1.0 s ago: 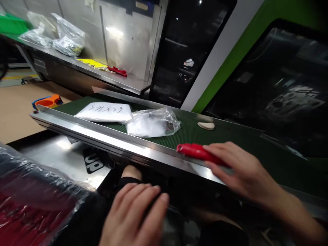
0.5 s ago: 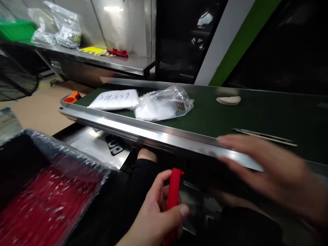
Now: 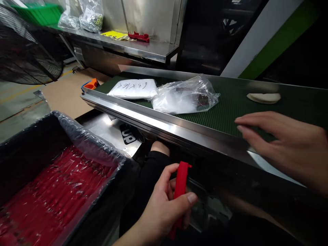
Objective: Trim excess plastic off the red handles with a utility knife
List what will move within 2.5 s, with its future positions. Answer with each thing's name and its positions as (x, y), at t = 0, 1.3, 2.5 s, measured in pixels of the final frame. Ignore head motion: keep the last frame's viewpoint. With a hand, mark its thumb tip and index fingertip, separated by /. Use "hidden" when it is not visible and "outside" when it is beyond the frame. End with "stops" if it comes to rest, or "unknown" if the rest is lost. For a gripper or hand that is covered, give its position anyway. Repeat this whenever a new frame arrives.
red plastic handle: (179, 197) (157, 181) (223, 206)
small clear plastic bag: hidden (194, 110) (197, 190)
left hand: (197, 194)/(184, 169) (174, 181)/(167, 165) (185, 174)/(181, 176)
right hand: (243, 129)/(236, 123) (197, 111)/(197, 120) (246, 245)/(249, 233)

